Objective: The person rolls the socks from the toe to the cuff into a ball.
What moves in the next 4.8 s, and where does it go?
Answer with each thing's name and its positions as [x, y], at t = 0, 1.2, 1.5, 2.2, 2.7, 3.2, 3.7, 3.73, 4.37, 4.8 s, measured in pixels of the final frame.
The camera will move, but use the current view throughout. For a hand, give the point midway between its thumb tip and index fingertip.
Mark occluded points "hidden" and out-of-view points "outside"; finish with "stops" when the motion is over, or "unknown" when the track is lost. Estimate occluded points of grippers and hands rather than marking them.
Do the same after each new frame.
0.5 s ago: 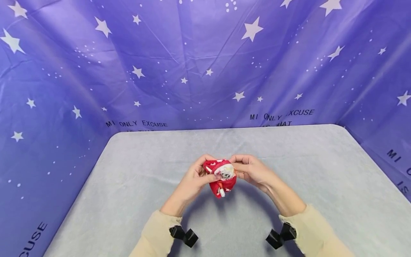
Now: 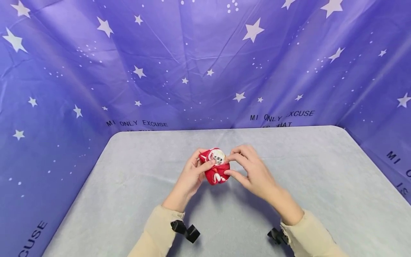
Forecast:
red and white patterned sock bundle: [215, 166] [214, 161] [213, 162] [211, 162] [217, 157] [215, 155] [221, 158] [222, 158] [216, 159] [224, 156]
left hand: [216, 159] [218, 159] [212, 164] [216, 159] [218, 157] [215, 155] [222, 156] [223, 156] [217, 157] [224, 156]
right hand: [227, 168] [229, 172] [230, 172] [226, 174] [228, 168] [225, 170] [233, 156] [233, 156] [228, 165] [238, 159]

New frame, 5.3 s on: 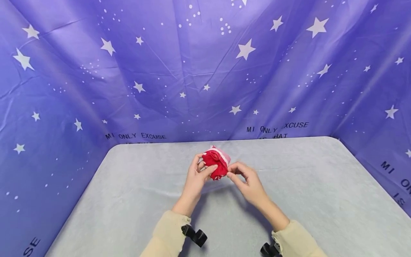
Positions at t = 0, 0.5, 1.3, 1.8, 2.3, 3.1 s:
red and white patterned sock bundle: [216, 163] [222, 157] [222, 162] [224, 168] [218, 168] [218, 168]
left hand: [216, 161] [220, 159] [222, 163] stops
right hand: [230, 174] [234, 170] [232, 166] [238, 165] [230, 167] [225, 163]

